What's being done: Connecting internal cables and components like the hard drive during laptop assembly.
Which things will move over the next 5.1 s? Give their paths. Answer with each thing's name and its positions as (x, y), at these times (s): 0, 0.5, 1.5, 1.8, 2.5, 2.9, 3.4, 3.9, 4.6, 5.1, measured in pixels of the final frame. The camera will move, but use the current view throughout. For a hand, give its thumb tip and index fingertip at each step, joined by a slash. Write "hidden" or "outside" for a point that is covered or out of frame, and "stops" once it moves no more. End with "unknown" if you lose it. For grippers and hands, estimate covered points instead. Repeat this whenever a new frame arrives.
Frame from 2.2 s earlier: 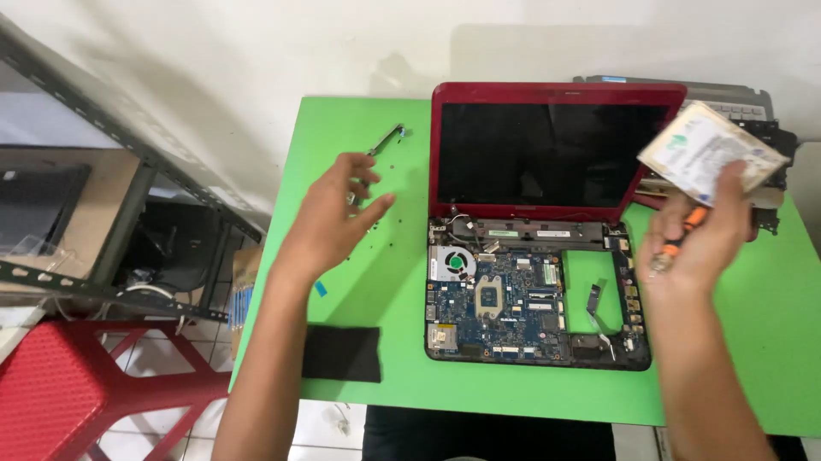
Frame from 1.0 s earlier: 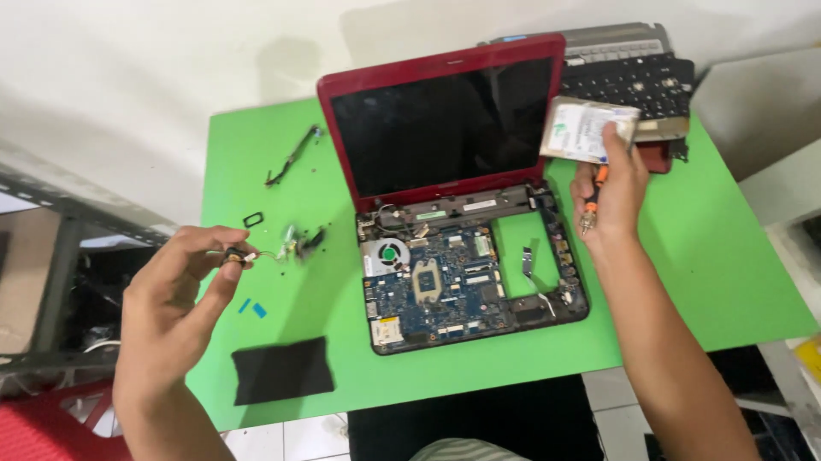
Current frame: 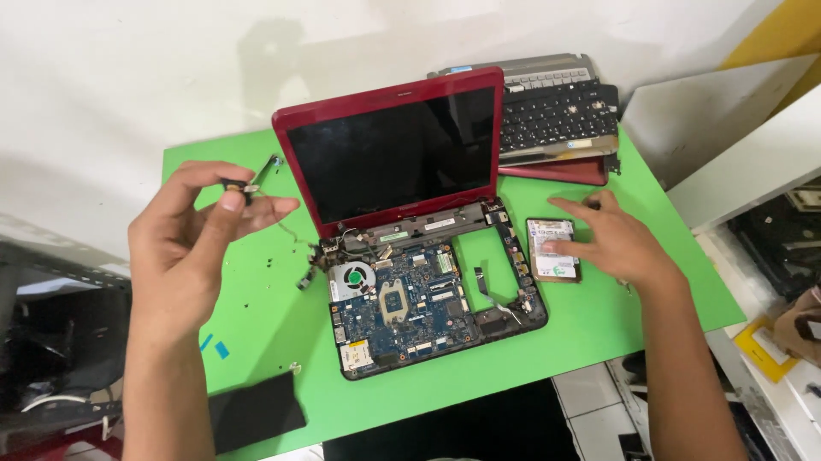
laptop hard drive: (553, 250) (553, 246) (553, 246) (553, 246) (553, 246) (553, 246) (553, 246) (553, 246) (551, 252) (542, 210)
orange and black screwdriver: (623, 282) (596, 286) (536, 297) (505, 296) (532, 322) (533, 239) (581, 235) (517, 239) (585, 282) (571, 275)
small black speaker with thin wires: (239, 190) (266, 179) (380, 345) (371, 320) (390, 286) (401, 291) hidden hidden hidden hidden
hard drive connector with short cable: (312, 262) (335, 293) (484, 285) (445, 291) (446, 262) (489, 236) (542, 213) (465, 234) (421, 201) (445, 219)
left hand: (238, 194)/(249, 185) (268, 190)/(291, 167) (389, 347)/(396, 338) (398, 322)/(402, 279) (396, 294)/(401, 290) (410, 301)/(410, 284) (395, 281)/(387, 259) (472, 246)/(477, 224) (421, 225)/(417, 199) (446, 238)/(446, 224)
right hand: (545, 247)/(549, 202) (354, 330)/(348, 263) (493, 300)/(488, 287) (460, 301)/(455, 295) (468, 273)/(448, 264) (496, 247)/(496, 208) (558, 208)/(558, 180) (481, 235)/(485, 217) (520, 261)/(559, 232) (570, 201)/(577, 191)

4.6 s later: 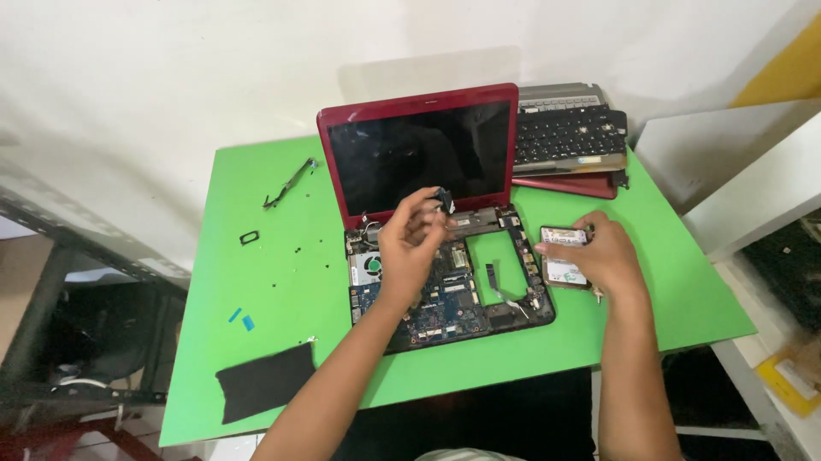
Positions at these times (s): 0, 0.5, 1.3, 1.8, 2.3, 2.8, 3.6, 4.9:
laptop hard drive: (563, 256) (554, 211) (515, 220) (513, 219) (510, 224) (510, 225) (515, 222) (489, 215)
orange and black screwdriver: (595, 284) (581, 272) (542, 277) (543, 274) (545, 277) (544, 277) (546, 275) (518, 292)
hard drive connector with short cable: (443, 201) (464, 218) (472, 230) (472, 231) (471, 226) (465, 226) (466, 246) (458, 228)
left hand: (442, 219)/(440, 195) (464, 231)/(465, 219) (477, 246)/(472, 235) (473, 240)/(472, 227) (471, 239)/(471, 229) (458, 229)/(469, 229) (480, 250)/(477, 237) (459, 231)/(472, 237)
right hand: (533, 261)/(571, 238) (580, 201)/(587, 194) (544, 212)/(536, 209) (542, 210)/(520, 207) (541, 211)/(513, 221) (540, 209)/(513, 221) (545, 211)/(518, 219) (520, 244)/(502, 230)

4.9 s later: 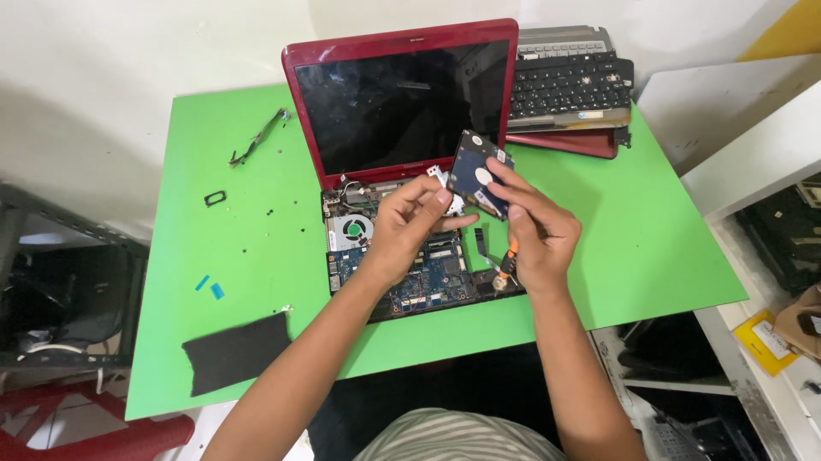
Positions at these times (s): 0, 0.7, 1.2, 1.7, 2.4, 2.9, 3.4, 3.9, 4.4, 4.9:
laptop hard drive: (480, 174) (508, 168) (519, 166) (519, 171) (515, 172) (511, 174) (516, 173) stops
hard drive connector with short cable: (445, 188) (462, 194) (471, 202) (468, 196) stops
left hand: (445, 192)/(460, 199) (458, 198)/(470, 200) (471, 207)/(479, 203) (469, 206)/(469, 194) stops
right hand: (513, 207)/(493, 192) (496, 195)/(548, 145) (513, 182)/(562, 152) (506, 186)/(568, 163) (503, 191)/(566, 165) (499, 198)/(564, 170) (503, 192)/(569, 164) (501, 193)/(566, 164) (503, 195)/(570, 167) (505, 200)/(573, 177)

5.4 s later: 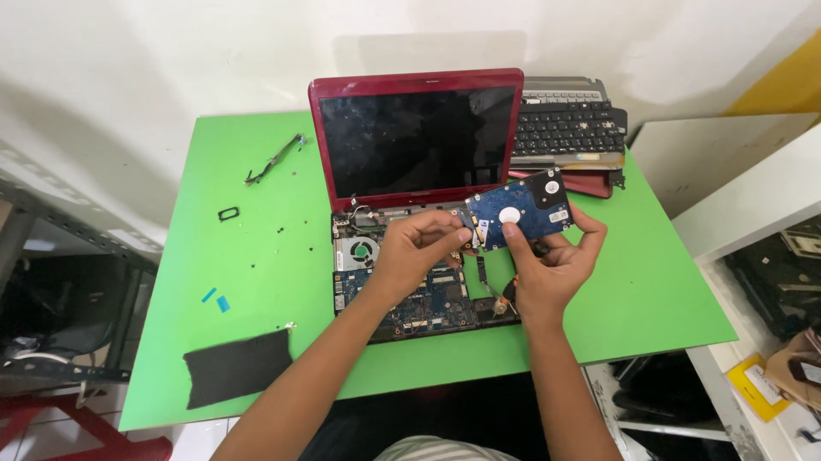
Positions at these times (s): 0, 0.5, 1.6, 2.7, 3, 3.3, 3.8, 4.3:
hard drive connector with short cable: (470, 229) (473, 231) (473, 231) (450, 230) (470, 227) stops
right hand: (508, 231)/(570, 211) (512, 226)/(571, 209) (521, 222)/(571, 205) (523, 226)/(575, 207) (523, 229)/(577, 208) (515, 233)/(575, 212) (515, 240)/(581, 227) (517, 238)/(583, 225)

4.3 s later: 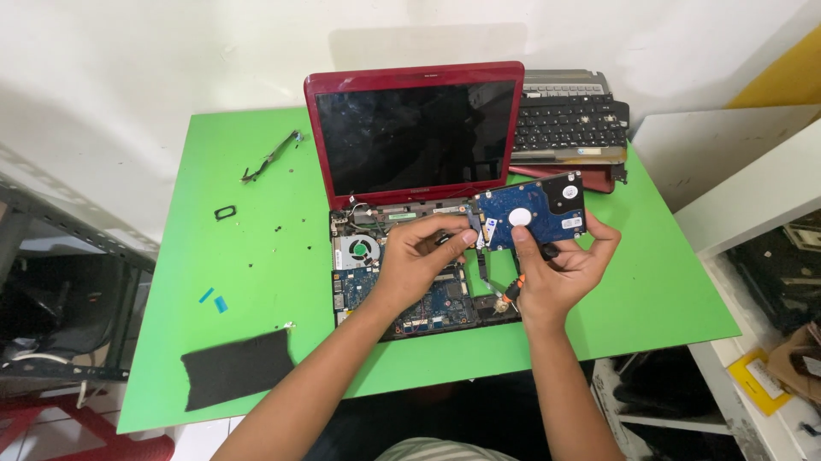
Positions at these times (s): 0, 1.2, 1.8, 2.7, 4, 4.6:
laptop hard drive: (531, 211) (520, 210) (514, 221) (580, 221) stops
orange and black screwdriver: (513, 289) (508, 294) (544, 294) (599, 287) (618, 270) (589, 219)
hard drive connector with short cable: (475, 223) (469, 221) (476, 229) (566, 258) stops
left hand: (473, 236)/(477, 223) (471, 231)/(473, 219) (444, 227)/(458, 219) (232, 217)/(231, 205) (236, 207)/(233, 194) (234, 192)/(244, 187)
right hand: (517, 233)/(585, 220) (504, 233)/(569, 218) (521, 223)/(550, 206) (607, 216)/(607, 252) (631, 236)/(628, 224) (594, 214)/(599, 214)

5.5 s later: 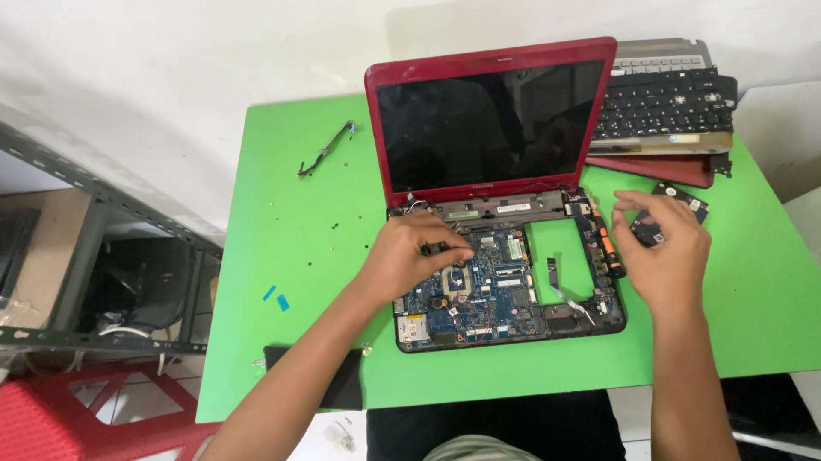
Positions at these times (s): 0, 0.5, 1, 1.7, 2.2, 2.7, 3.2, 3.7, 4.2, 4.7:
small black speaker with thin wires: (439, 302) (439, 302) (439, 302) (439, 302) (442, 299) (479, 261) (479, 255) (483, 255) (485, 256) (485, 246)
small black rectangular frame: (435, 248) hidden hidden hidden hidden hidden (472, 252) (477, 248) (481, 251) (483, 240)
left hand: (472, 255)/(471, 249) (444, 234)/(443, 236) (465, 275)/(458, 252) (451, 272)/(450, 265) (456, 268)/(448, 269) (469, 264)/(466, 263) (474, 271)/(476, 249) (476, 266)/(477, 245) (482, 269)/(486, 252) (484, 261)/(478, 235)
right hand: (622, 215)/(619, 196) (481, 269)/(468, 246) (505, 247)/(494, 236) (502, 246)/(487, 238) (505, 248)/(490, 241) (498, 265)/(482, 249) (497, 265)/(486, 244) stops

